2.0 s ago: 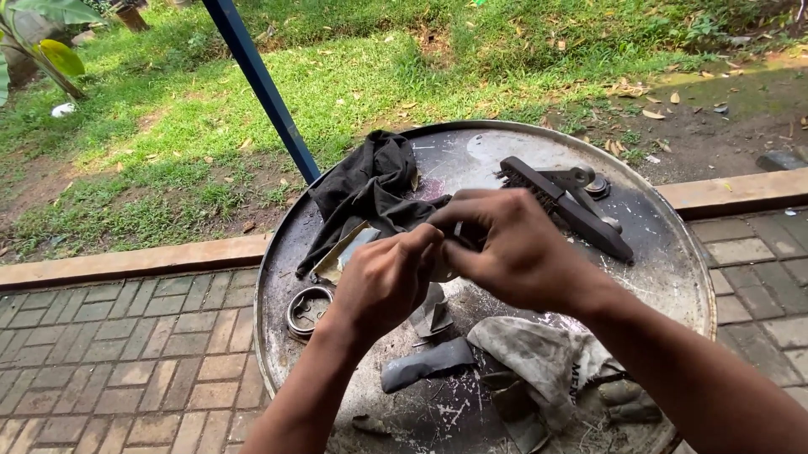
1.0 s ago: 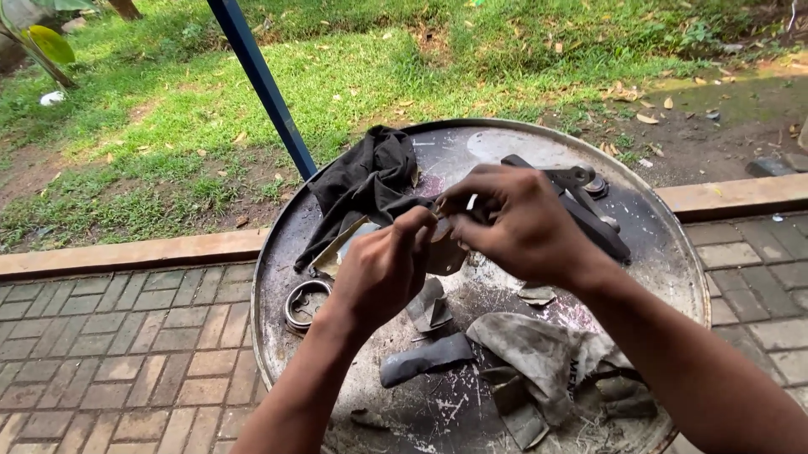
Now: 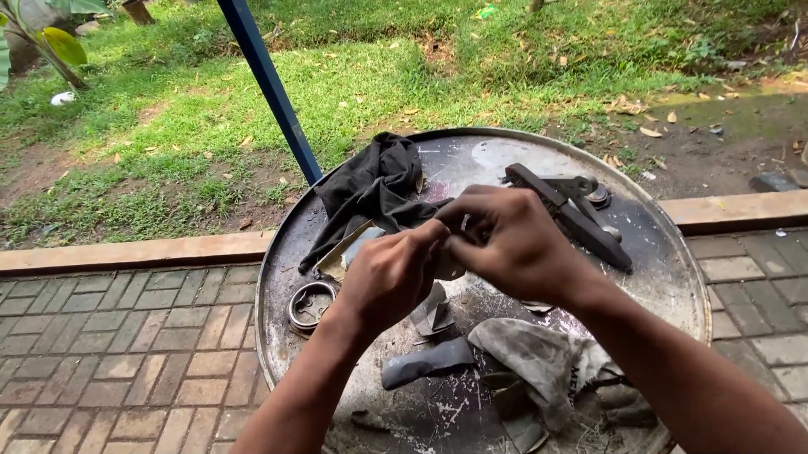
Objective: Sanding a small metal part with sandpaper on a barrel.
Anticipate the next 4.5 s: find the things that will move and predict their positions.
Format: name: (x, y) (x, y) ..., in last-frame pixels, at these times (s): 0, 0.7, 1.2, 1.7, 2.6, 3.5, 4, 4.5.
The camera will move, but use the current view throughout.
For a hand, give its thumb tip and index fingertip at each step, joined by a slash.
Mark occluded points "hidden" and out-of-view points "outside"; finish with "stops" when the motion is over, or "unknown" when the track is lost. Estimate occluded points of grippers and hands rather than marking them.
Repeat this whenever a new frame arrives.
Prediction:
small flat metal plate with holes: (447, 264) (446, 261) (441, 258) (434, 253) stops
small folded scrap of sandpaper: (448, 224) (446, 221) (443, 218) (451, 218) (454, 205) (447, 226) (440, 228) (443, 232)
left hand: (437, 247)/(450, 233) (433, 244)/(444, 232) (424, 235)/(430, 231) (410, 223)/(414, 217) (406, 219)/(407, 209) (400, 217)/(403, 204) (407, 218)/(408, 205) (417, 225)/(420, 213)
right hand: (446, 239)/(427, 224) (464, 223)/(441, 201) (451, 220)/(439, 204) (457, 221)/(455, 183) (465, 202)/(446, 193) (454, 226)/(447, 215) (446, 235)/(448, 234) (448, 231)/(450, 232)

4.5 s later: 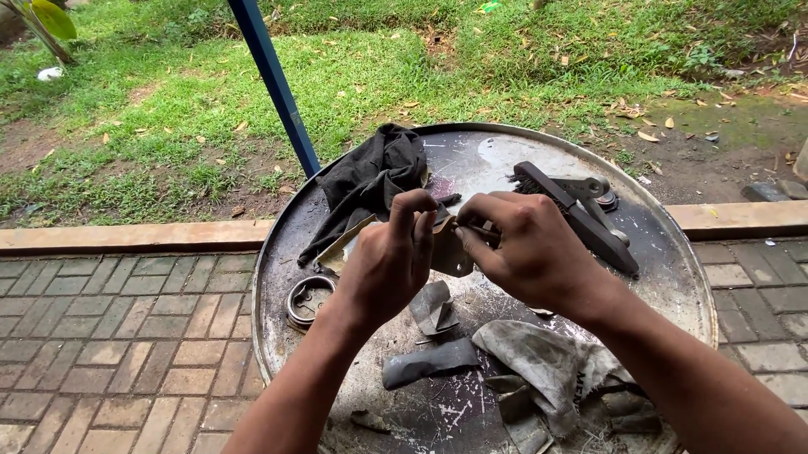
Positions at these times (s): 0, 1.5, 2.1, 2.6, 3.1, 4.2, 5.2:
small flat metal plate with holes: (446, 251) (444, 249) (441, 250) (442, 249) (439, 248) (437, 244) (416, 237)
left hand: (430, 220)/(434, 208) (422, 218)/(426, 206) (420, 215)/(424, 203) (421, 214)/(423, 200) (416, 206)/(418, 195) (417, 208)/(409, 194) (380, 203)/(381, 188)
right hand: (461, 228)/(463, 229) (461, 233)/(461, 235) (468, 236)/(465, 228) (453, 223)/(455, 224) (465, 204)/(477, 217) (471, 244)/(460, 215) (452, 249)/(462, 258)

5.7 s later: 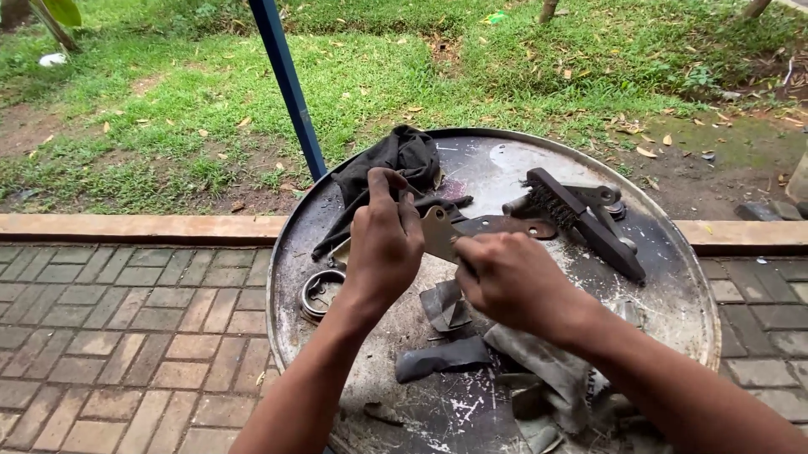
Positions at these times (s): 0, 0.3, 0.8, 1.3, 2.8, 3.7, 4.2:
small flat metal plate with holes: (437, 236) (438, 234) (436, 233) (455, 247) (449, 273) (460, 274) (458, 273)
small folded scrap of sandpaper: (455, 236) (453, 238) (449, 241) (476, 225) (477, 270) (476, 268) (478, 251)
left hand: (410, 201)/(409, 186) (411, 204)/(412, 190) (409, 199)/(408, 186) (451, 229)/(428, 204) (450, 300)/(438, 255) (458, 295)/(439, 273) (455, 300)/(434, 274)
right hand: (460, 270)/(475, 276) (458, 270)/(471, 276) (450, 271)/(458, 274) (483, 237)/(480, 244) (485, 273)/(470, 265) (471, 270)/(469, 265) (481, 258)/(482, 258)

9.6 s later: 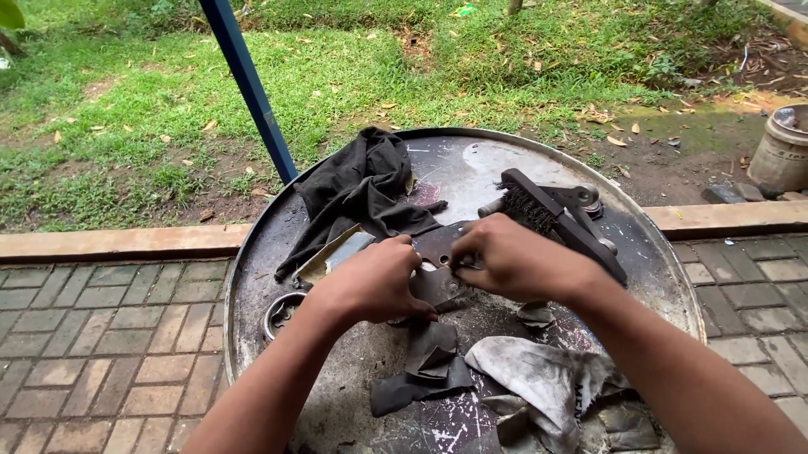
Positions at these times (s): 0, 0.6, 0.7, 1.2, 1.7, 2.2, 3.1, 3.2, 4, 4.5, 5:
small folded scrap of sandpaper: (454, 270) (465, 277) (457, 275) (458, 276) (472, 271) (461, 273) (455, 268) (455, 280) hidden hidden (461, 267)
right hand: (458, 277)/(445, 270) (475, 285)/(471, 289) (464, 273)/(455, 280) (463, 275)/(454, 277) (483, 274)/(473, 277) (471, 275)/(457, 282) (461, 271)/(453, 276) (460, 282)/(447, 286) (452, 292)/(442, 287) (448, 305)/(433, 299) (470, 270)/(461, 273)

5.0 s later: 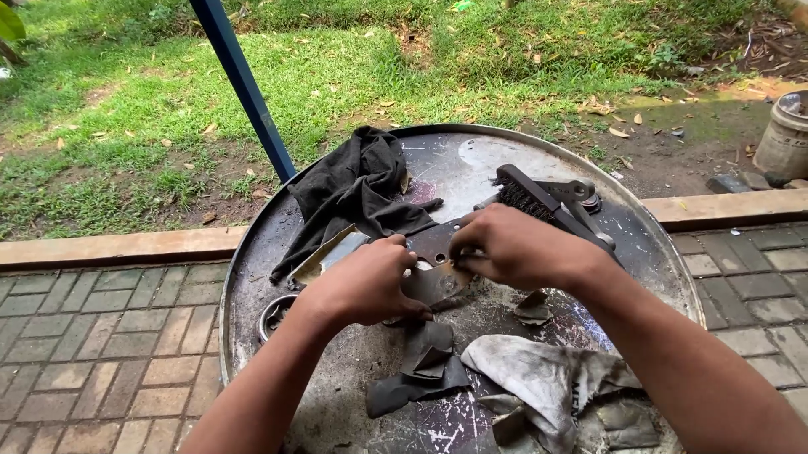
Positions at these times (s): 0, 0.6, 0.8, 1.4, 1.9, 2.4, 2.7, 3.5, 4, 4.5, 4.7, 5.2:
small folded scrap of sandpaper: (454, 264) (460, 277) (460, 277) (449, 283) (445, 269) (434, 284) (437, 282) (447, 272) (453, 265) (444, 263) (455, 274) (443, 268)
left hand: (429, 318)/(410, 280) (430, 319)/(411, 281) (429, 319)/(412, 281) (431, 319)/(410, 281) (429, 319)/(410, 283) (428, 317)/(411, 281) (426, 319)/(411, 282) (427, 319)/(410, 281) (432, 310)/(422, 263) (438, 311)/(422, 287) stops
right hand: (463, 266)/(455, 270) (461, 281)/(451, 276) (461, 283)/(454, 278) (449, 287)/(440, 281) (445, 274)/(436, 265) (436, 288)/(426, 279) (440, 285)/(432, 279) (464, 258)/(466, 259) (461, 271)/(461, 262) (455, 270)/(447, 268) (459, 273)/(449, 279) (452, 270)/(437, 273)

